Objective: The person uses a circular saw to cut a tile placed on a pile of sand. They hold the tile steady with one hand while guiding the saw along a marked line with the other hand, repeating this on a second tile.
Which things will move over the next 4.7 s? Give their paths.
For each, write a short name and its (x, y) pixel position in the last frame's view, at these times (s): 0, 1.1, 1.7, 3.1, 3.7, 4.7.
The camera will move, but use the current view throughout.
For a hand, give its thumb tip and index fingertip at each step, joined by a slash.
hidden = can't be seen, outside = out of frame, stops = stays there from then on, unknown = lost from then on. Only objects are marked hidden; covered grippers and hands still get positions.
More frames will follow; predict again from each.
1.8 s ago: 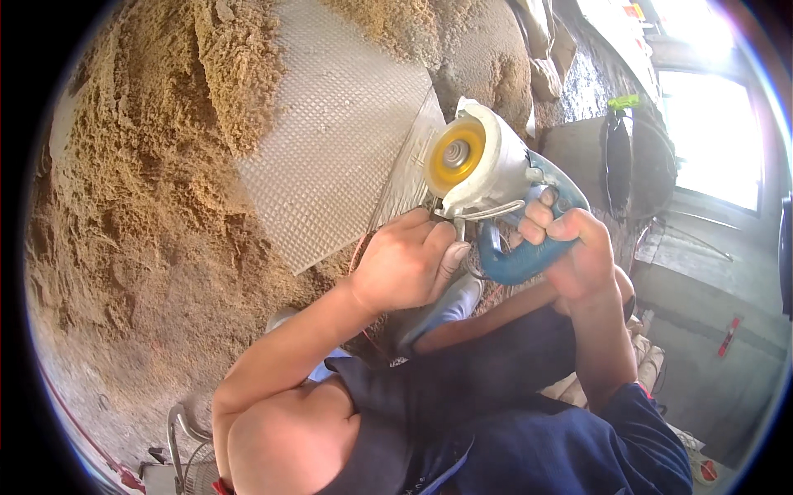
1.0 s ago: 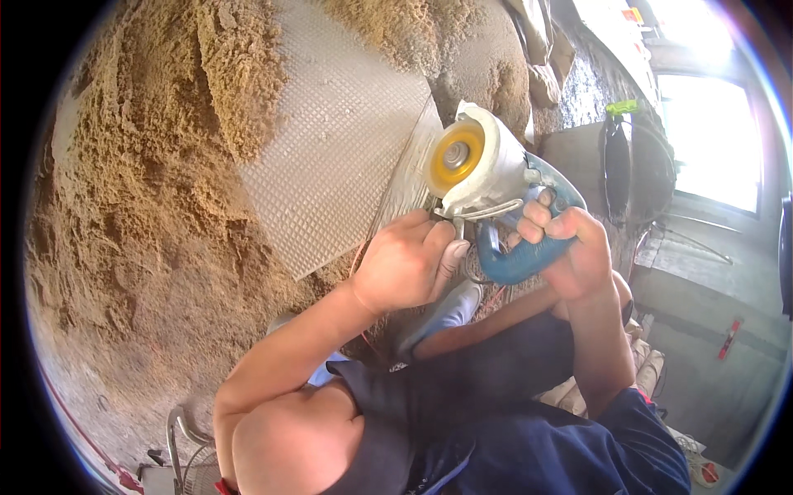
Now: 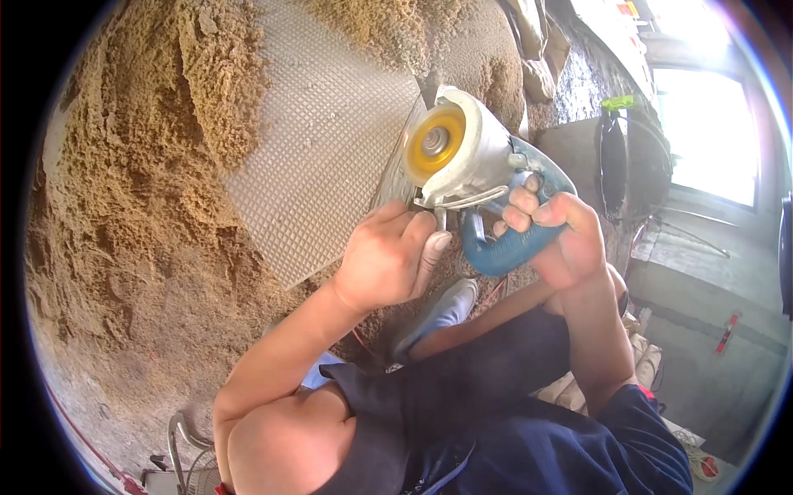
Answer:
circular saw with blue handle and yellow blade: (482, 171) (496, 174) (502, 168) (500, 158) (498, 151) (501, 140)
left hand: (448, 237)/(427, 238) (462, 239)/(443, 236) (460, 233)/(445, 228) (457, 220)/(440, 217) (455, 211)/(438, 208) (459, 199)/(444, 196)
right hand: (543, 213)/(531, 183) (556, 214)/(546, 190) (555, 212)/(543, 186) (556, 197)/(543, 175) (551, 190)/(537, 164) (555, 179)/(537, 151)

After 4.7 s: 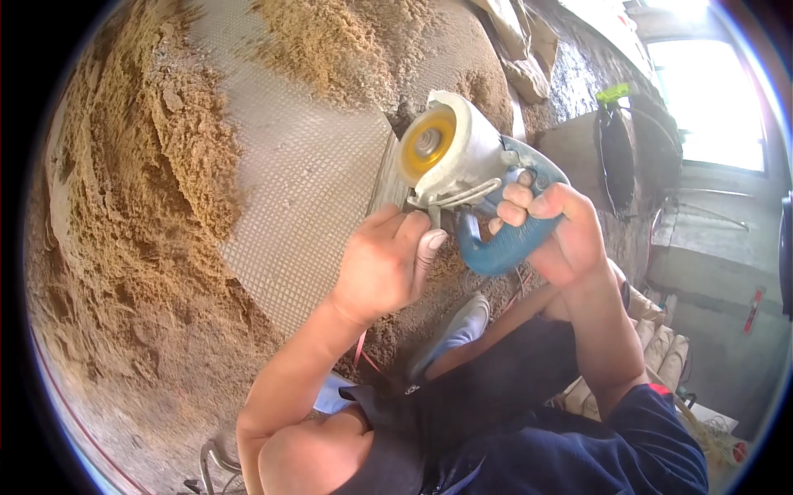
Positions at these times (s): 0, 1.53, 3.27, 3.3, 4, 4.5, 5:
circular saw with blue handle and yellow blade: (477, 170) (474, 165) (474, 186) (472, 186) (472, 178) (486, 189) (488, 198)
left hand: (441, 238)/(427, 235) (434, 230)/(423, 224) (441, 259)/(423, 256) (439, 259)/(420, 257) (437, 247)/(420, 245) (450, 257)/(432, 254) (452, 267)/(433, 265)
right hand: (539, 204)/(517, 175) (538, 197)/(517, 171) (537, 224)/(520, 198) (535, 223)/(518, 197) (535, 212)/(517, 187) (547, 224)/(533, 201) (548, 237)/(535, 211)

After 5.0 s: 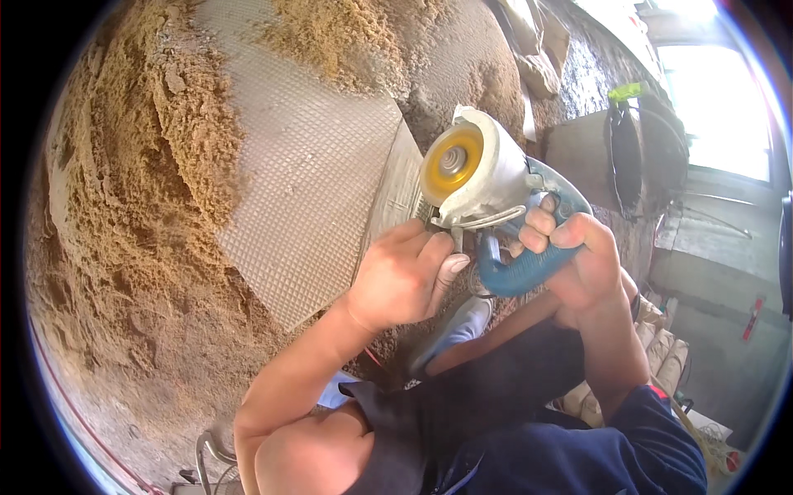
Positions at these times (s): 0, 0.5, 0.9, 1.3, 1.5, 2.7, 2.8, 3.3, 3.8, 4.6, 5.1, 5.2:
circular saw with blue handle and yellow blade: (501, 189) (491, 184) (490, 189) (500, 195) (495, 198) (483, 223) (480, 224) (478, 241) (468, 260) (453, 280) (466, 269) (457, 277)
left hand: (461, 260)/(442, 257) (450, 257)/(432, 253) (454, 266)/(435, 262) (461, 269)/(444, 265) (458, 278)/(444, 269) (447, 303)/(430, 297) (446, 303)/(429, 297) (444, 319)/(424, 314) (440, 341)/(420, 332) (432, 358)/(410, 348) (441, 350)/(421, 336) (439, 357)/(417, 345)
right hand: (561, 232)/(549, 205) (552, 230)/(541, 200) (555, 238)/(543, 207) (562, 242)/(553, 214) (559, 247)/(549, 219) (545, 273)/(533, 242) (544, 272)/(530, 244) (541, 291)/(528, 261) (530, 316)/(518, 282) (516, 334)/(507, 304) (526, 326)/(518, 295) (522, 333)/(512, 302)

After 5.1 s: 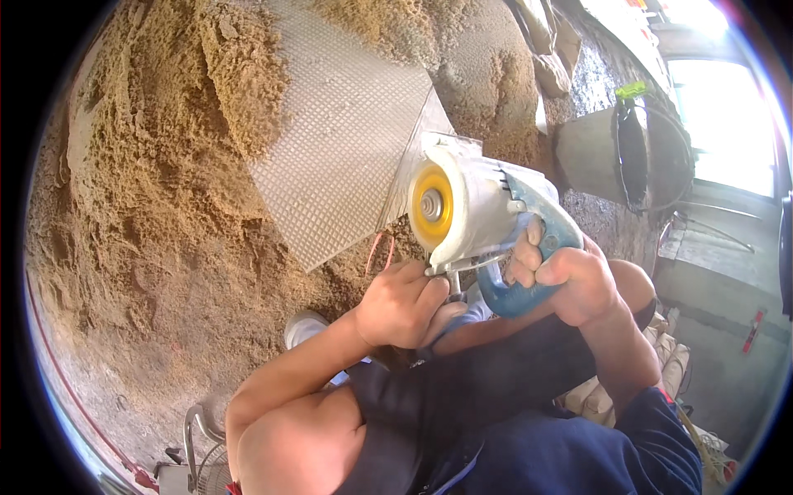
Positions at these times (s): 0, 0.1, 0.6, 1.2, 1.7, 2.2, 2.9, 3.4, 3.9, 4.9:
circular saw with blue handle and yellow blade: (488, 220) (480, 227) (490, 221) (483, 218) (476, 215) (496, 197) (529, 182) (653, 235) (576, 284) (581, 292)
large rectangular beige tile: (344, 124) (344, 124) (344, 124) (344, 124) (344, 124) (344, 124) (344, 124) (344, 124) (304, 92) (217, 39)
left hand: (459, 310)/(439, 293) (456, 316)/(435, 301) (461, 306)/(441, 294) (454, 301)/(434, 290) (451, 305)/(429, 296) (471, 284)/(449, 276) (477, 289)/(471, 265) (260, 197)/(252, 191) (255, 189)/(251, 177) (138, 180)/(129, 152)
right hand: (547, 273)/(539, 241) (544, 279)/(534, 248) (554, 270)/(535, 232) (543, 260)/(535, 233) (541, 262)/(530, 232) (560, 248)/(546, 215) (595, 231)/(579, 203) (671, 247)/(665, 247) (598, 283)/(589, 282) (611, 223)/(606, 222)

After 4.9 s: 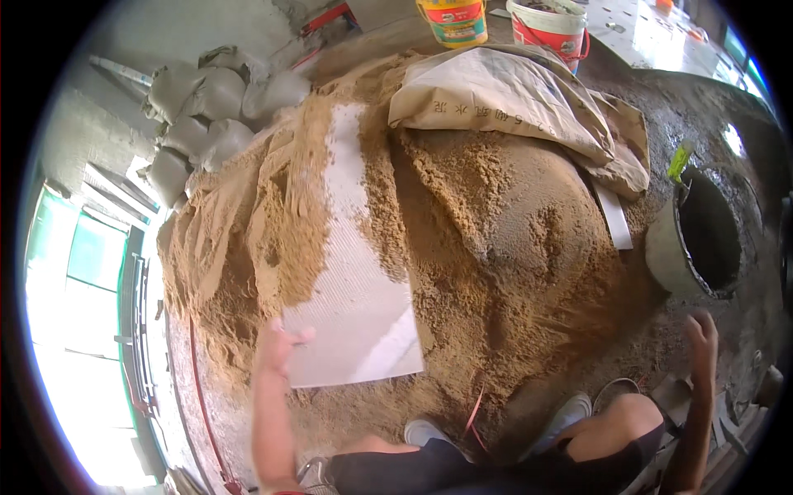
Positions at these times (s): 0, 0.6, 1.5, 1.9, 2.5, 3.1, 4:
circular saw with blue handle and yellow blade: (675, 402) (675, 402) (675, 402) (675, 402) (675, 402) (656, 444) (646, 345)
large rectangular beige tile: (344, 266) (421, 233) (457, 252) (466, 255) (486, 246) stops
left hand: (315, 333)/(309, 316) (458, 308)/(436, 279) (461, 341)/(468, 337) (495, 359)/(500, 346) (514, 279)/(504, 282) (459, 170)/(457, 156) (460, 172)/(459, 165)
right hand: (689, 325)/(686, 324) (459, 260)/(454, 278) (569, 296)/(556, 306) (583, 288)/(565, 290) (654, 369)/(643, 364) (676, 445)/(671, 442) (670, 366)/(671, 358)

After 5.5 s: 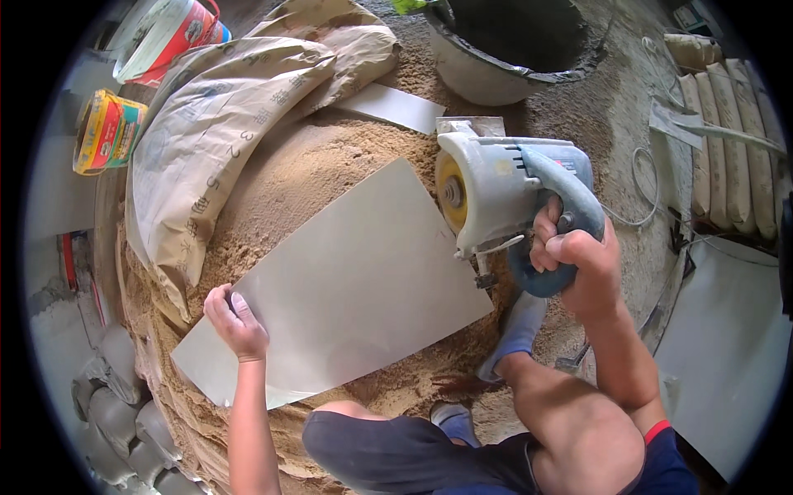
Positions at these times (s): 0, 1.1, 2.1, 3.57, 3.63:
right hand: (560, 245)/(552, 218) (556, 225)/(544, 197) (563, 219)/(549, 198) (560, 211)/(555, 200) (559, 209)/(556, 199)

